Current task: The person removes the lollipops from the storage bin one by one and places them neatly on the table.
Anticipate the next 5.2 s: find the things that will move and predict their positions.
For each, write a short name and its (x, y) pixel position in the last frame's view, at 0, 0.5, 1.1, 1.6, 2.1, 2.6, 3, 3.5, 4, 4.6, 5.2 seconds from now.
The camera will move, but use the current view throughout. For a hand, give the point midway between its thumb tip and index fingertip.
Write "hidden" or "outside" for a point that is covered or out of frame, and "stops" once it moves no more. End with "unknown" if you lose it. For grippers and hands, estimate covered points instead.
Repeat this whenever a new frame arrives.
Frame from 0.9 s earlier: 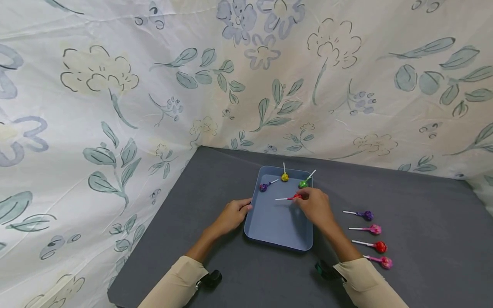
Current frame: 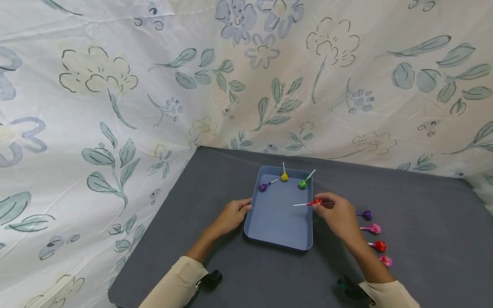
red lollipop: (313, 203) (325, 206) (345, 210) (360, 208) (374, 211) (389, 217) (398, 218) (406, 219) stops
right hand: (317, 202) (329, 205) (348, 210) (363, 211) (381, 213) (396, 217) (406, 220) (416, 220) (415, 220) (418, 214) (396, 205)

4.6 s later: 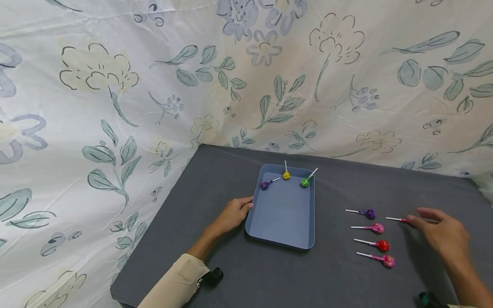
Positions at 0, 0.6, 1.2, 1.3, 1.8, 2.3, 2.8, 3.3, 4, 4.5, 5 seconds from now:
right hand: (422, 214) (399, 205) (373, 199) (368, 198) (347, 196) (334, 193) (322, 189) (314, 185) (307, 178) (305, 176) (303, 174)

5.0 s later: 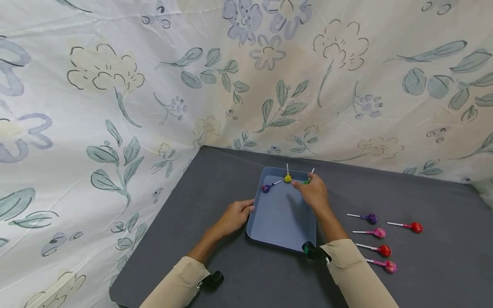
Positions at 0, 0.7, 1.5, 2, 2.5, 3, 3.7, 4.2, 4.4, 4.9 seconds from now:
green lollipop: (307, 181) (297, 183) (294, 186) (293, 187) (295, 184) (301, 185) (306, 193) (319, 200) (324, 203) (342, 211)
right hand: (304, 178) (301, 179) (296, 186) (296, 187) (298, 185) (301, 186) (309, 191) (322, 198) (327, 200) (346, 209)

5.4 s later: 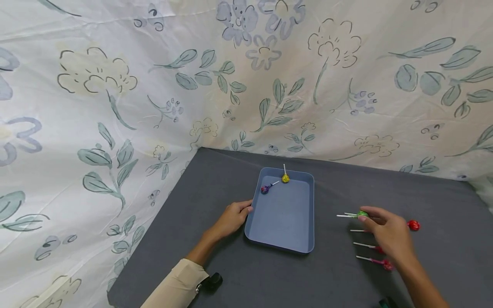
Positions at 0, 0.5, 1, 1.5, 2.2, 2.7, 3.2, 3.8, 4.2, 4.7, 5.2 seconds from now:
green lollipop: (359, 215) (385, 222) (404, 224) (413, 229) (414, 233) stops
right hand: (362, 213) (391, 218) (410, 221) (419, 228) (422, 233) (421, 233) (424, 228) (410, 216) (390, 212) (363, 206) (340, 199)

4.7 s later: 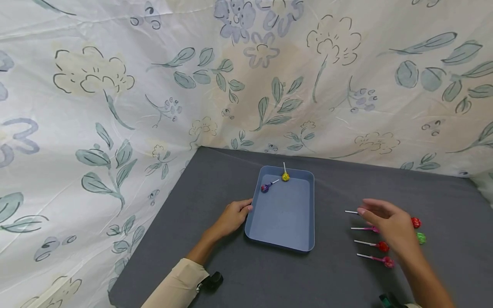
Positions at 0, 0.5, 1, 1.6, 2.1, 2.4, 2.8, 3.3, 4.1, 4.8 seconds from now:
right hand: (363, 205) (340, 198) (327, 192) (316, 186) (307, 181) (303, 179) (298, 176) (294, 175) (289, 175) (286, 176)

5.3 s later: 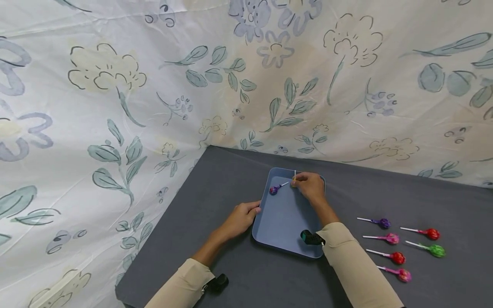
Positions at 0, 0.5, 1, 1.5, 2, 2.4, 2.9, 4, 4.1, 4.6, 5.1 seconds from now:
yellow lollipop: (294, 180) (298, 179) (299, 179) (307, 180) (314, 186) (322, 191) (336, 198) (370, 221) (373, 223) (391, 230) (402, 239)
right hand: (295, 180) (298, 180) (300, 180) (307, 180) (316, 185) (323, 190) (337, 196) (371, 219) (373, 221) (387, 229) (401, 236)

